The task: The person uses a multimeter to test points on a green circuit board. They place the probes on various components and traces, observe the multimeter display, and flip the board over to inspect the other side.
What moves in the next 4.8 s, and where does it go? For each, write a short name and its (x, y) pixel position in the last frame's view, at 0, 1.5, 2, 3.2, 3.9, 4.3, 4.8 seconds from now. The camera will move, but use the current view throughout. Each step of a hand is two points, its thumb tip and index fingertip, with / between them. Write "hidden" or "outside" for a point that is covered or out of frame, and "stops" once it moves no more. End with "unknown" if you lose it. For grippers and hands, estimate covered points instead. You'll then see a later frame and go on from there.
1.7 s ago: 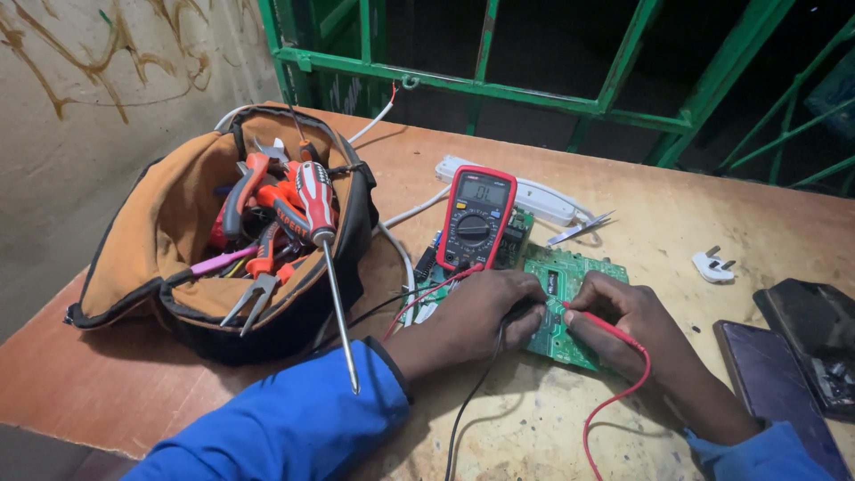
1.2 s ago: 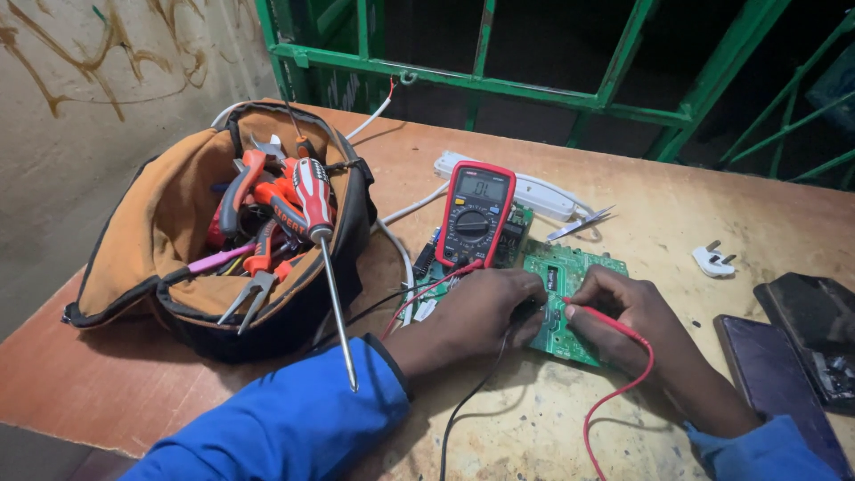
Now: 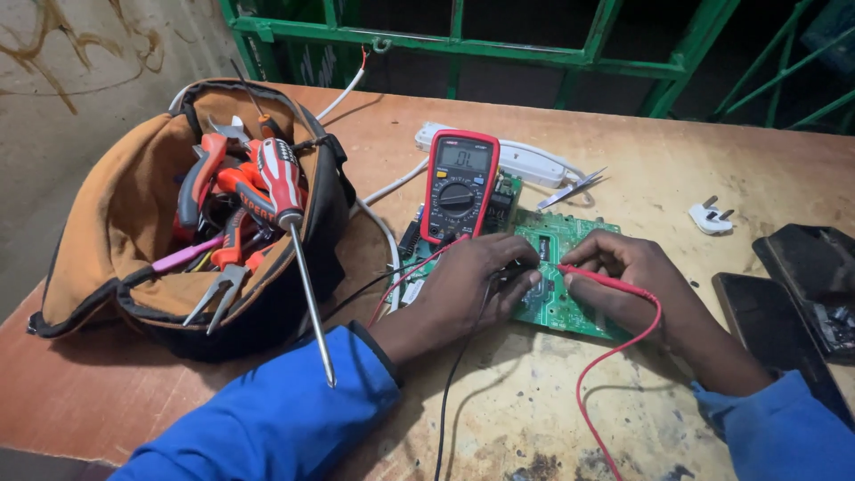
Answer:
left hand: (537, 273)/(538, 268) (531, 271)/(539, 269) (536, 275)/(541, 270) (520, 291)/(527, 273) (517, 287)/(526, 278) stops

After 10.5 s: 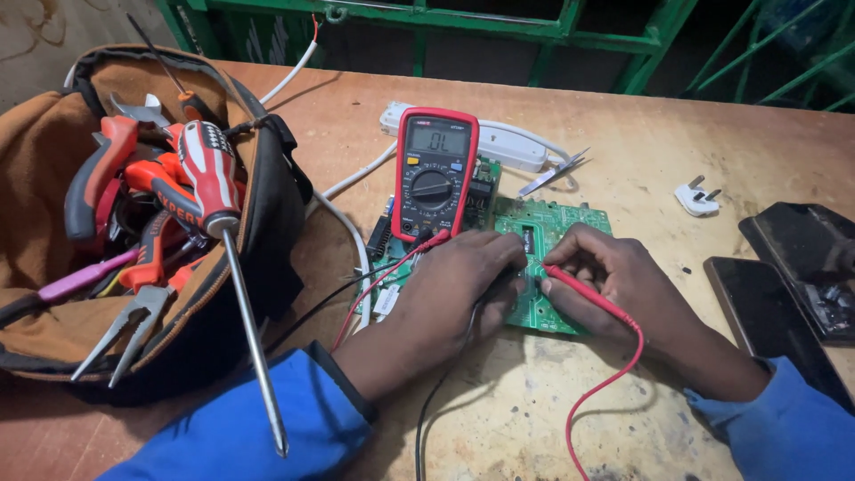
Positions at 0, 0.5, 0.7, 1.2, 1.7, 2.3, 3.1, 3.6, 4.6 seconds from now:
red multimeter probe: (593, 295) (605, 279) (600, 279) (601, 281) (600, 283) (597, 284) (596, 285) (596, 287) (614, 270)
black multimeter probe: (496, 286) (489, 280) (488, 280) (488, 281) (488, 282) (487, 282) (487, 283) (490, 279) (528, 270)
left hand: (509, 286)/(522, 272) (514, 281)/(520, 267) (516, 282)/(521, 270) (516, 281)/(521, 272) (516, 282)/(521, 272) (517, 282)/(522, 273) (514, 280)/(523, 273) (513, 279)/(521, 275) (547, 268)/(556, 260)
right hand: (546, 289)/(549, 267) (555, 270)/(554, 252) (551, 273)/(549, 259) (557, 275)/(550, 258) (558, 283)/(549, 266) (558, 281)/(549, 260) (552, 279)/(546, 264) (550, 279)/(547, 263) (572, 266)/(573, 258)

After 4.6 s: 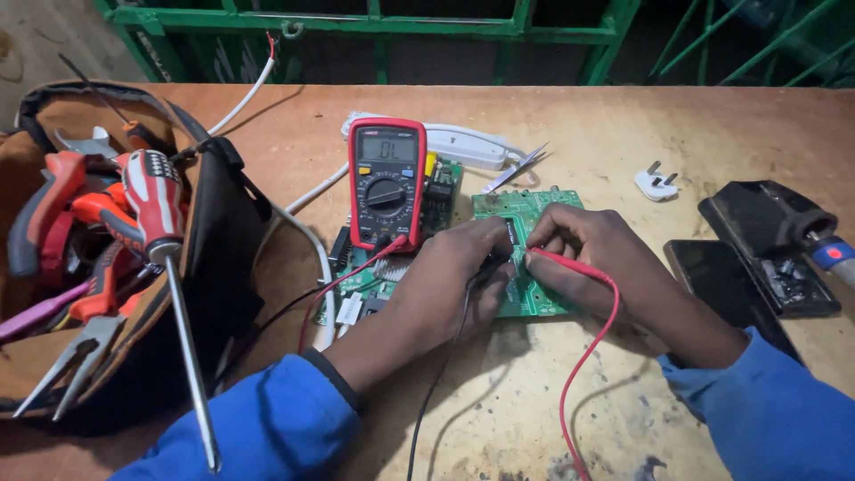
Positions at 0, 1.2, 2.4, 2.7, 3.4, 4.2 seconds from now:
red multimeter probe: (570, 263) (573, 263) (572, 260) (573, 260) (573, 261) (605, 193)
left hand: (503, 267)/(513, 257) (504, 278)/(508, 252) (493, 275)/(493, 265) (493, 275)/(493, 267) (488, 280)/(490, 267) (497, 273)/(493, 268)
right hand: (529, 263)/(532, 254) (528, 261)/(531, 247) (526, 257)/(535, 256) (527, 258)/(534, 255) (526, 258)/(534, 256) (574, 193)/(565, 191)

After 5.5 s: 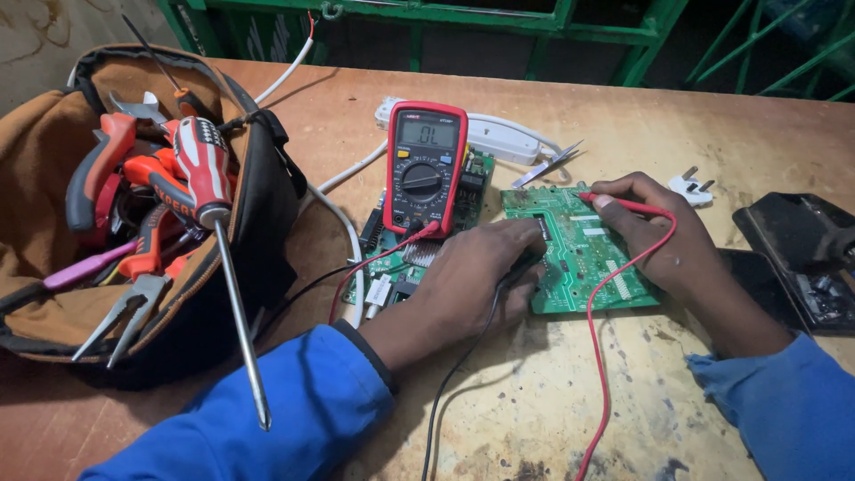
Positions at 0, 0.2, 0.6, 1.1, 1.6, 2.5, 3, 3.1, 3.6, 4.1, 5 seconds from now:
green circuit board: (580, 249) (579, 250) (580, 250) (582, 252) (581, 252) (577, 251) (568, 249) (568, 249) (568, 244) (636, 186) (679, 161)
red multimeter probe: (627, 204) (626, 204) (627, 203) (626, 203) (623, 205) (611, 213) (601, 197) (531, 217) (509, 224) (551, 257) (540, 273)
black multimeter probe: (518, 269) (515, 264) (519, 265) (520, 269) (519, 269) (520, 271) (524, 248) (500, 261) (489, 251) (535, 284) (535, 295)
left hand: (531, 272)/(530, 261) (528, 267)/(528, 255) (527, 270)/(533, 257) (531, 271)/(534, 260) (532, 273)/(533, 261) (534, 274)/(532, 261) (559, 246)/(552, 191) (555, 238)/(549, 176) (536, 200)/(535, 184) (565, 256)/(558, 237) (535, 206)/(545, 182)
right hand: (597, 203)/(589, 196) (597, 202)/(588, 197) (596, 200)/(587, 199) (596, 200)/(586, 197) (591, 203)/(586, 198) (586, 210)/(585, 197) (582, 208)/(605, 245) (549, 251)/(574, 280) (515, 305)/(597, 187) (659, 186)/(628, 167) (756, 151)/(625, 116)

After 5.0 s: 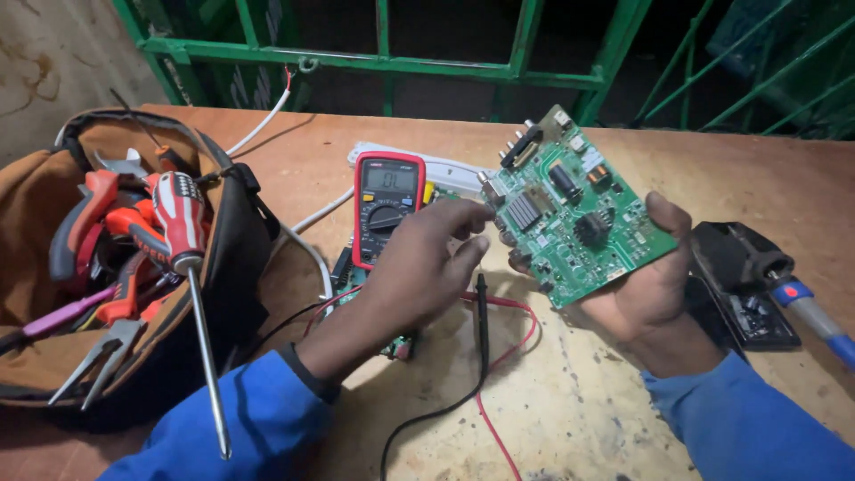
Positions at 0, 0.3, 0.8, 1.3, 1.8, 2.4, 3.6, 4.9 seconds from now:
green circuit board: (577, 207) (564, 210) (564, 199) (580, 199) (584, 203) (610, 218) (584, 246) (565, 259)
left hand: (484, 240)/(494, 218) (542, 186)/(540, 185) (538, 183)/(547, 176) (563, 179)/(555, 178) (589, 194)/(552, 183) (582, 216)/(572, 180) (556, 220)/(556, 181) (548, 225)/(509, 196)
right hand: (649, 195)/(553, 162) (612, 237)/(555, 189) (559, 263)/(546, 175) (568, 257)/(554, 175) (572, 261)/(570, 174) (624, 215)/(558, 181) (639, 187)/(568, 197) (629, 224)/(592, 233)

